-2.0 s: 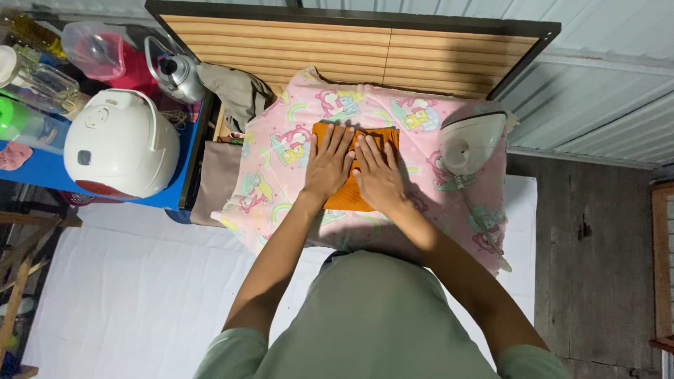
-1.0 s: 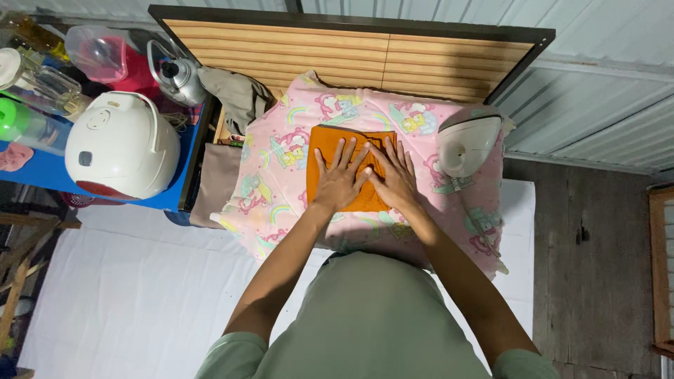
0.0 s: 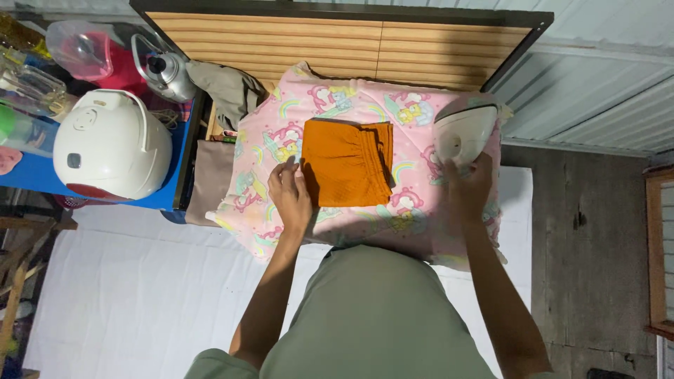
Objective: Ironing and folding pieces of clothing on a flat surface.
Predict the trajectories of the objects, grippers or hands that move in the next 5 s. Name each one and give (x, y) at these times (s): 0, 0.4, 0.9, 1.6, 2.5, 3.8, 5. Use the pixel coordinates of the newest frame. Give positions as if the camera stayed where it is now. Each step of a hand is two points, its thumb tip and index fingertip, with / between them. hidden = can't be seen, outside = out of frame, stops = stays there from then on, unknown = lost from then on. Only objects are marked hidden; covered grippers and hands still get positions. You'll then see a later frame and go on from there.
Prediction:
white electric iron: (464, 135) (440, 147) (333, 179) (296, 185) (290, 176) (311, 190) (331, 153)
left hand: (299, 171)/(298, 165) (293, 170)/(295, 162) (337, 194)/(325, 180) (308, 189)/(305, 199) (274, 156)/(285, 164) (307, 167)/(299, 177) (334, 127)/(319, 133)
right hand: (449, 161)/(474, 150) (444, 146)/(440, 152) (345, 190)/(339, 192) (319, 206)/(323, 186) (469, 194)/(461, 187) (362, 163)/(358, 139) (369, 171)/(363, 145)

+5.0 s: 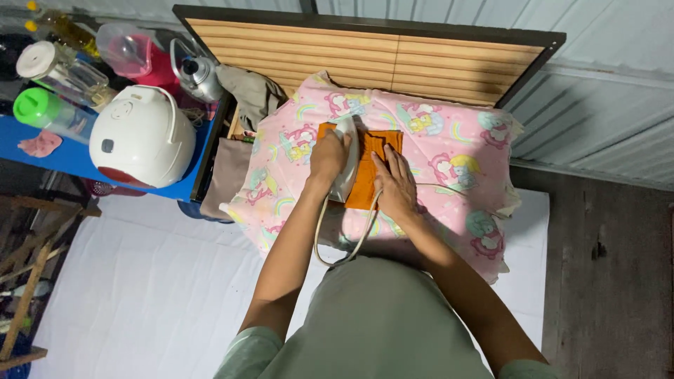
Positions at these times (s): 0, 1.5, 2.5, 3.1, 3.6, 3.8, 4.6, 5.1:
white electric iron: (343, 159) (360, 161) (319, 184) (329, 188) (366, 165) (362, 175) (370, 181) (370, 163)
left hand: (348, 135)/(333, 139) (365, 135)/(352, 144) (321, 162)/(306, 170) (329, 163)/(318, 171) (370, 140)/(359, 148) (365, 149)/(354, 158) (377, 159)/(362, 161) (377, 138)/(363, 143)
right hand: (379, 179)/(375, 153) (383, 178)/(385, 152) (384, 179)/(383, 152) (384, 178)/(384, 152) (390, 196)/(395, 187) (389, 206)/(394, 196) stops

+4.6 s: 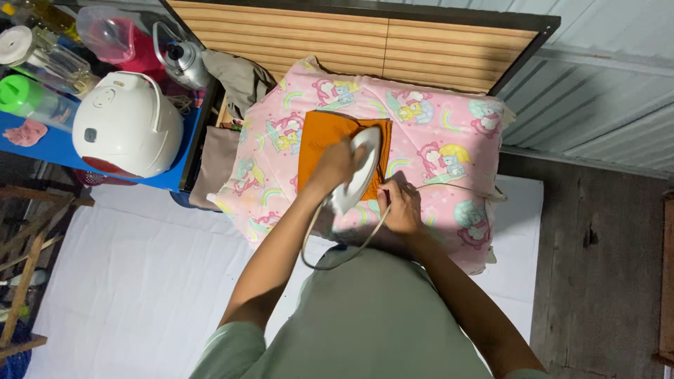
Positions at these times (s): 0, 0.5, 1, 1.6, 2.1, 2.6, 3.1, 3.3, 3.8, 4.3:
white electric iron: (357, 169) (357, 150) (332, 194) (318, 197) (313, 148) (298, 185) (392, 122) (414, 104) (436, 134) (427, 138)
left hand: (364, 147)/(349, 150) (363, 125)/(349, 131) (334, 172)/(320, 171) (319, 180)/(302, 181) (310, 121)/(295, 129) (294, 165)/(288, 178) (409, 141)/(411, 124) (435, 141)/(433, 120) (440, 116)/(440, 120) (356, 152)/(355, 147)
right hand: (381, 191)/(384, 188) (379, 192)/(382, 188) (379, 191)/(374, 179) (380, 191)/(375, 179) (381, 194)/(377, 183) (394, 192)/(394, 179) (510, 175)/(513, 174) (507, 175)/(505, 173) (513, 159)/(514, 150) (509, 185)/(504, 168)

